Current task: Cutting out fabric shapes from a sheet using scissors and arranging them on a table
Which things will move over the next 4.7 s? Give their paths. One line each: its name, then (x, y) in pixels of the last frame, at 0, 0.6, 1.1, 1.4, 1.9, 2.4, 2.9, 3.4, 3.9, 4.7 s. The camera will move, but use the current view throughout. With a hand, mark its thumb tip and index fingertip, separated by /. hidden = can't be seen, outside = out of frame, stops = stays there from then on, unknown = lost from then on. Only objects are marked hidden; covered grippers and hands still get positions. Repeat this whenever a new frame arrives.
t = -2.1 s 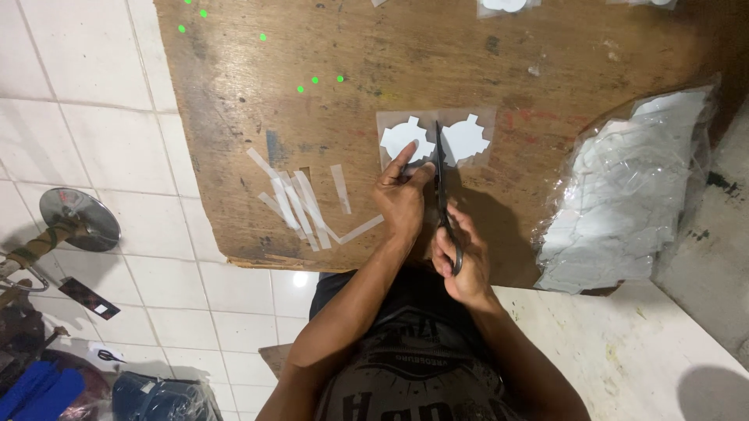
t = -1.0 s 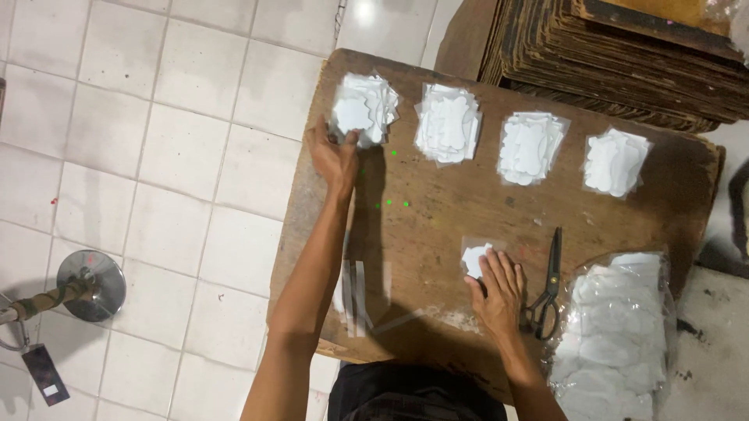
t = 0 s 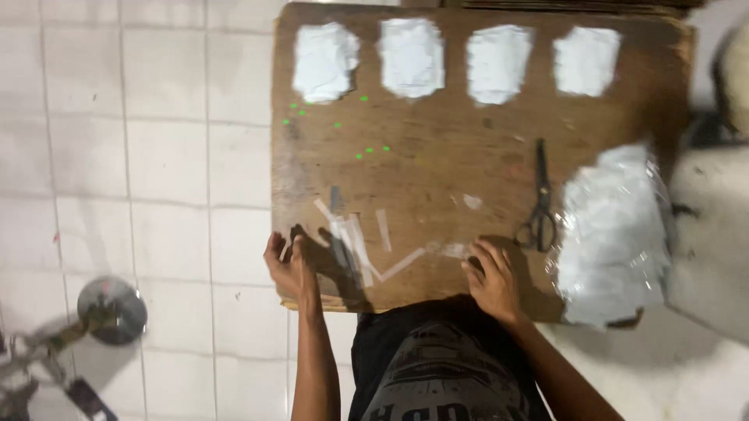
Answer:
black scissors: (542, 205) (542, 205) (542, 205) (542, 205) (542, 205) (542, 205) (542, 205) (542, 205) (534, 206) (481, 281)
clear sheet with white skull shapes: hidden hidden (600, 263) (619, 292) (654, 367) (516, 235) (448, 233) (424, 185) (409, 187) (408, 186)
left hand: (299, 238)/(273, 236) (397, 276)/(396, 255) (414, 287)/(414, 271) (422, 289)/(421, 272) (566, 385)/(591, 371) (476, 238)/(461, 206) (439, 250)/(455, 219) (461, 217)/(459, 199) (454, 205)/(438, 190) (453, 203)/(439, 189)
right hand: (461, 263)/(469, 246) (610, 293)/(621, 293) (600, 272)/(617, 273) (640, 324)/(651, 321) (705, 386)/(722, 372) (576, 251)/(584, 237) (482, 192)/(481, 194) (466, 194)/(472, 201) (515, 244)/(545, 218) (488, 292)/(477, 281)

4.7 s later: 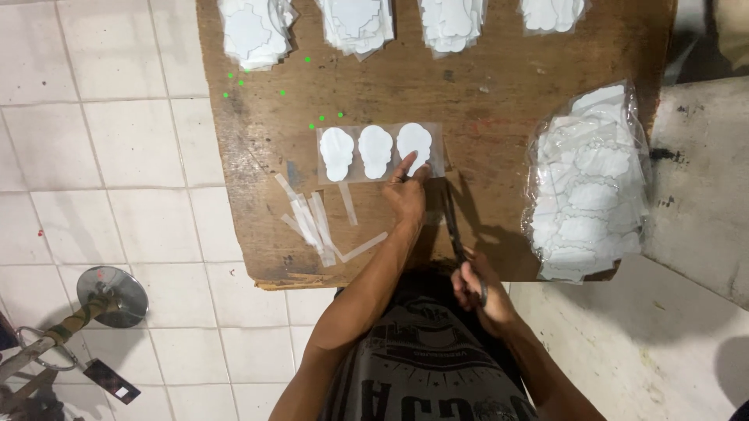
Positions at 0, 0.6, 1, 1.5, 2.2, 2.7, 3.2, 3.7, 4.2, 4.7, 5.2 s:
black scissors: (459, 248) (446, 218) (443, 215) (447, 191) (440, 131) (337, 188) (452, 161) (505, 191) (457, 214) (454, 209) (454, 194)
clear sheet with white skull shapes: (378, 152) (379, 152) (377, 154) (381, 163) (186, 289) (183, 291) (369, 189) (420, 147) stops
thin clear offcut strip: hidden hidden hidden hidden (421, 152) (333, 219) stops
left hand: (428, 166)/(412, 152) (435, 168)/(417, 153) (430, 168)/(413, 153) (434, 181)/(416, 164) (225, 293)/(195, 286) (212, 305)/(188, 295) (404, 230)/(380, 197) (436, 168)/(418, 153) (441, 162)/(420, 148) stops
right hand: (466, 259)/(456, 246) (443, 236)/(443, 229) (440, 232)/(441, 222) (444, 204)/(444, 197) (430, 165)/(451, 134) (333, 215)/(352, 177) (418, 213)/(460, 169) (501, 210)/(509, 187) (461, 231)/(456, 220) (452, 230)/(454, 216) (451, 210)/(453, 198)

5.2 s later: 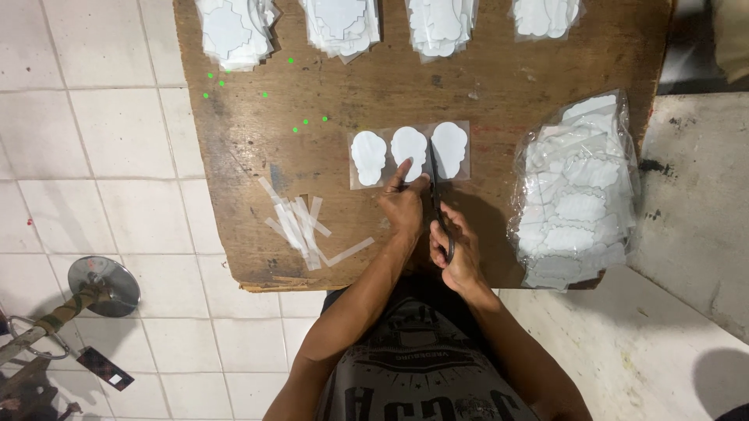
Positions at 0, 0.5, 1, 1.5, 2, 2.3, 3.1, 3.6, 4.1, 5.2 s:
black scissors: (437, 203) (435, 185) (486, 144) (442, 245) (436, 221) (436, 223) (442, 173) (510, 166) stops
clear sheet with white skull shapes: (408, 154) (381, 170) (428, 160) (418, 151) (422, 152) (420, 154) (404, 167) (363, 179) (347, 189) (312, 153)
white skull-shaped cutout: hidden (442, 143) (442, 143) (442, 143) (442, 143) (442, 143) (442, 143) (442, 143) (432, 160) (345, 168)
white skull-shaped cutout: hidden hidden hidden hidden hidden hidden (443, 148) (443, 148) (433, 152) (346, 167)
left hand: (427, 175)/(407, 159) (418, 189)/(399, 172) (416, 177)/(402, 161) (415, 173)/(401, 158) (423, 174)/(404, 159) (423, 176)/(405, 161) (422, 191)/(404, 173) (380, 196)/(358, 176) (362, 198)/(347, 180) (335, 159)/(330, 157)
right hand: (433, 219)/(437, 206) (435, 203)/(438, 187) (458, 171)/(494, 141) (454, 265)/(447, 247) (441, 245)/(441, 230) (436, 248)/(439, 231) (442, 191)/(446, 174) (491, 189)/(509, 161) (431, 140)/(445, 120) (353, 172)/(366, 135)

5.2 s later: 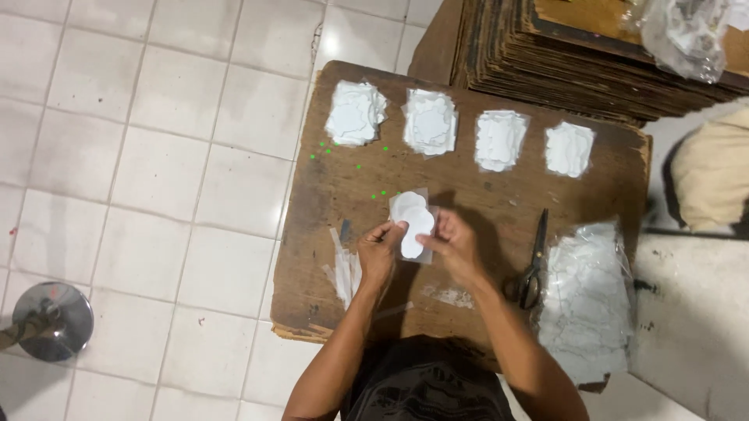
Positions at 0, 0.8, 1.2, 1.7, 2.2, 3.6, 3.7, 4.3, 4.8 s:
clear sheet with white skull shapes: (407, 213) (349, 209) (394, 200) (396, 185) (493, 140) stops
white skull-shaped cutout: (415, 233) (344, 206) (397, 180) (431, 127) stops
white skull-shaped cutout: (417, 232) (345, 117) stops
clear sheet with white scalloped shapes: hidden hidden hidden hidden hidden (570, 329) (579, 345) (577, 404) (435, 242)
left hand: (405, 225)/(399, 223) (347, 221)/(341, 224) (393, 209)/(385, 202) (394, 205)/(386, 196) (419, 226)/(407, 210) (421, 323)/(417, 308) (426, 324)/(422, 308) (519, 390)/(533, 369) (443, 258)/(427, 234)
right hand: (416, 238)/(430, 213) (362, 175)/(367, 169) (410, 168)/(410, 165) (419, 171)/(418, 173) (504, 143)/(515, 144) (580, 355)/(586, 351) (591, 375)/(600, 370) (605, 389)/(609, 379) (502, 265)/(516, 253)

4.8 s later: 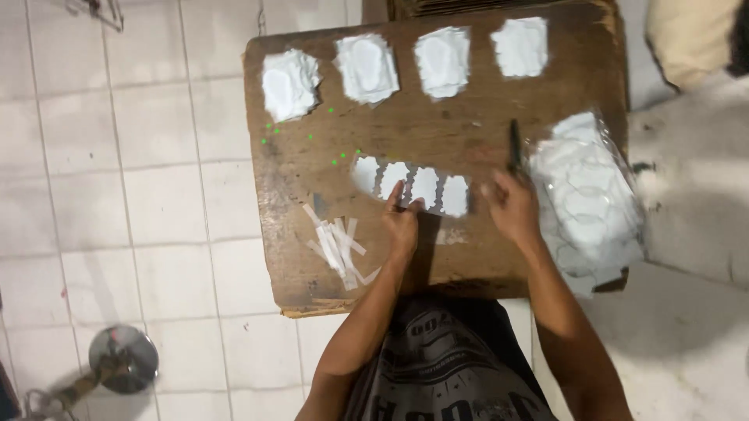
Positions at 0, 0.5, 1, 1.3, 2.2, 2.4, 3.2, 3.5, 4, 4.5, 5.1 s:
black scissors: (515, 154) (516, 178) (506, 212) (457, 259) (445, 232) (443, 231) (441, 214) (439, 198) (474, 162) (453, 252) (447, 234)
clear sheet with white scalloped shapes: (411, 186) (405, 181) (403, 179) (401, 177) (403, 177) (400, 177) (400, 180) (384, 187) (417, 178) stops
right hand: (481, 187)/(494, 172) (497, 212)/(517, 188) (491, 229)/(504, 209) (468, 272)/(461, 262) (442, 251)/(447, 239) (440, 251)/(445, 237) (439, 227)/(443, 216) (442, 207)/(442, 196) (455, 188)/(479, 159) (459, 265)/(456, 258) (446, 251)/(449, 237)

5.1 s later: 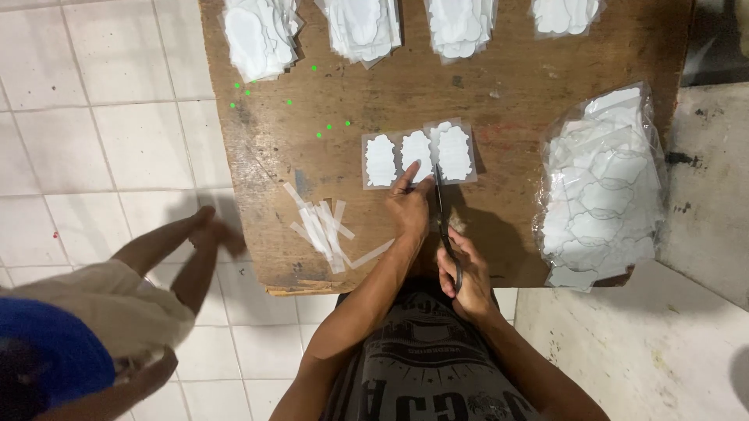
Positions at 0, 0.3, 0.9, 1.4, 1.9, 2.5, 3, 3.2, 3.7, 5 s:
black scissors: (445, 229) (444, 224) (444, 192) (472, 147) (480, 209) (445, 227) (445, 225) (443, 226) (447, 232) (446, 200)
clear sheet with white scalloped shapes: (417, 157) (417, 158) (399, 163) (420, 166) (428, 154) (433, 154) (433, 154) (434, 156) (432, 156) (418, 162)
left hand: (433, 177)/(414, 163) (432, 179)/(414, 163) (432, 181)/(414, 165) (442, 186)/(432, 170) (424, 174)/(407, 159) (431, 175)/(413, 159) stops
right hand: (441, 251)/(446, 231) (439, 244)/(447, 224) (439, 209)/(446, 193) (446, 181)/(478, 151) (476, 230)/(486, 205) (447, 245)/(449, 231) (446, 244)/(448, 229) (444, 247)/(447, 230) (450, 251)/(449, 232) (443, 217)/(449, 202)

